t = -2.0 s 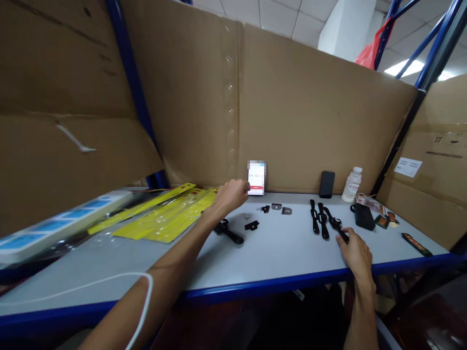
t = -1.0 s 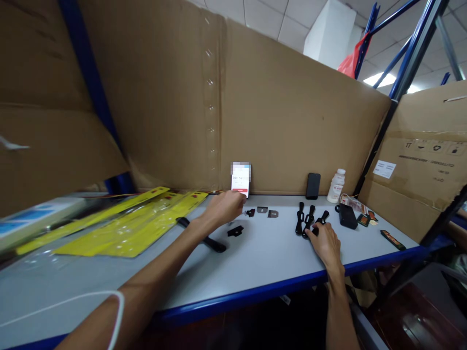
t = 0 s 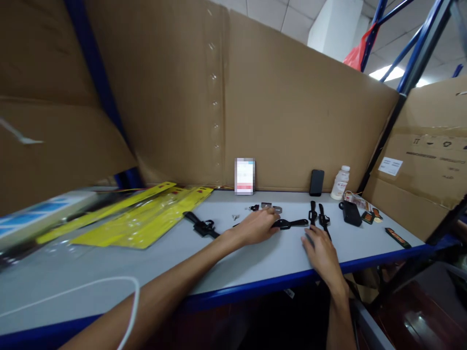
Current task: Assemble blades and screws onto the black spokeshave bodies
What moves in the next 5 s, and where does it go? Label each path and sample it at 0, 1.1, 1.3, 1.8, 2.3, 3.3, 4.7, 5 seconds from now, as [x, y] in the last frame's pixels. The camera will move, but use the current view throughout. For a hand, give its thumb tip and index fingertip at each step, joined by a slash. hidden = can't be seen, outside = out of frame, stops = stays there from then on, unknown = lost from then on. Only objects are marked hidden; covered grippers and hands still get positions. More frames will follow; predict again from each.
black spokeshave body: [283, 224] [286, 234] [286, 232] [289, 232] [298, 232] [294, 232] [282, 243] [282, 243]
slotted steel blade: [277, 209] [277, 209] [277, 209] [277, 209] [277, 209] [261, 229] [282, 237] [284, 238]
left hand: [277, 228]/[279, 222] [242, 204]/[246, 206] [248, 205]/[251, 208] [260, 213]/[270, 207] [261, 217]/[275, 210] [261, 233]/[262, 228] [283, 234]/[283, 236] [284, 234]/[284, 237]
right hand: [305, 237]/[304, 229] [297, 244]/[296, 243] [297, 242]/[296, 241] [302, 242]/[300, 243] [306, 243]/[306, 244] [304, 243]/[303, 242] [298, 245]/[293, 245] [298, 245]/[295, 243]

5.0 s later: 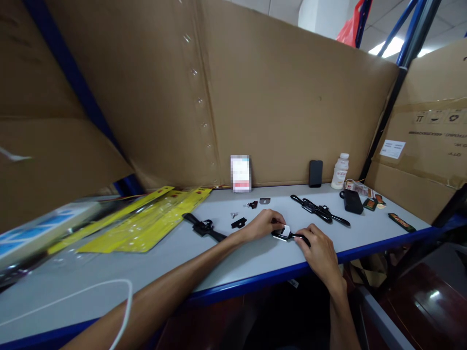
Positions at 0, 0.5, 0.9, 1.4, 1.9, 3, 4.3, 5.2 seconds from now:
left hand: [284, 227]/[285, 230] [282, 226]/[284, 229] [283, 226]/[284, 229] [281, 217]/[284, 218] [236, 214]/[236, 213] [236, 209]/[239, 212] [240, 214]/[243, 221] [237, 215]/[240, 219]

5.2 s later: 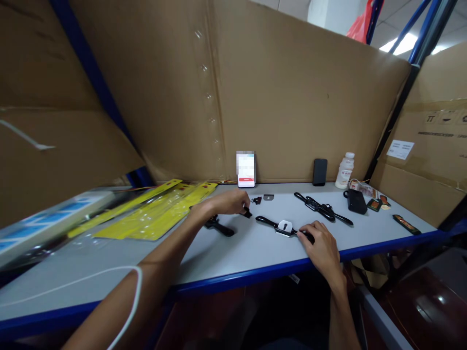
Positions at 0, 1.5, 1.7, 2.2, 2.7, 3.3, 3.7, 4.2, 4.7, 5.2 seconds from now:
black cap plate: [247, 212] [285, 228] [284, 228] [283, 229] [284, 230] [283, 230] [283, 230] [282, 229] [282, 229] hidden
small silver screw: [239, 208] [239, 208] [242, 205] [259, 202] hidden hidden hidden hidden hidden hidden
left hand: [241, 210]/[244, 214] [236, 201]/[238, 202] [237, 209]/[242, 207] [255, 206]/[257, 209] [285, 223]/[287, 227] [288, 222]/[290, 228] [286, 224]/[288, 228] [278, 221]/[287, 221] [280, 221]/[289, 224] [280, 223]/[288, 229]

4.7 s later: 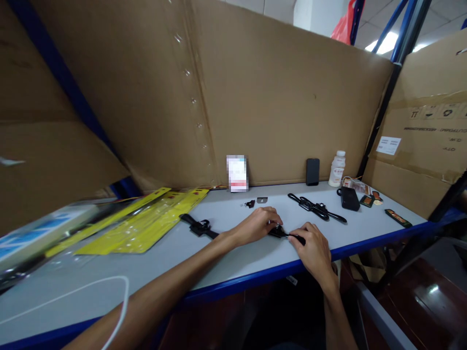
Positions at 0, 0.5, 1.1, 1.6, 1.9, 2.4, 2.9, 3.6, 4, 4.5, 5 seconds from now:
left hand: [274, 223]/[283, 226] [274, 225]/[283, 230] [274, 226]/[283, 232] [272, 225]/[282, 231] [272, 224]/[285, 224] [269, 220]/[275, 226] [268, 221]/[275, 230] [267, 222]/[281, 230] [267, 222]/[281, 229] [264, 221]/[270, 228] [269, 223]/[286, 223]

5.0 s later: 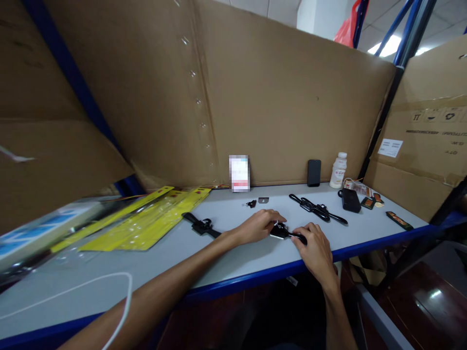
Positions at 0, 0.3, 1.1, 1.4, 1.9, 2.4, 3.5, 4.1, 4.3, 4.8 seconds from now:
left hand: [270, 223]/[287, 223] [267, 225]/[286, 226] [270, 222]/[285, 230] [273, 220]/[280, 226] [269, 223]/[279, 227] [268, 233]/[275, 232] [269, 231]/[274, 233] [278, 226]/[279, 219] [280, 228]/[280, 225] [278, 227]/[281, 227]

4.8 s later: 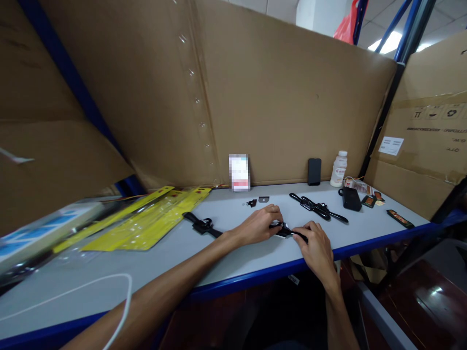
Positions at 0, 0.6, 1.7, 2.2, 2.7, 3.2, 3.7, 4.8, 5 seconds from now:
black spokeshave body: [282, 231] [283, 231] [282, 232] [219, 213] stops
black spokeshave body: [306, 202] [306, 202] [306, 202] [306, 202] [307, 211] [294, 217] stops
slotted steel blade: [263, 199] [263, 199] [263, 199] [263, 199] [263, 199] [268, 202] [272, 208] [274, 209] [279, 218]
left hand: [279, 226]/[282, 226] [281, 223]/[281, 229] [285, 217]/[293, 213] [262, 205]/[271, 203] [255, 205]/[258, 200] [272, 214]/[272, 207] [255, 198]/[262, 191] [269, 216]/[279, 208] [274, 220]/[286, 212]
right hand: [297, 234]/[292, 230] [296, 234]/[291, 231] [292, 235]/[288, 231] [313, 220]/[311, 209] [314, 226]/[306, 224] [307, 231]/[297, 227] [307, 231]/[299, 226] stops

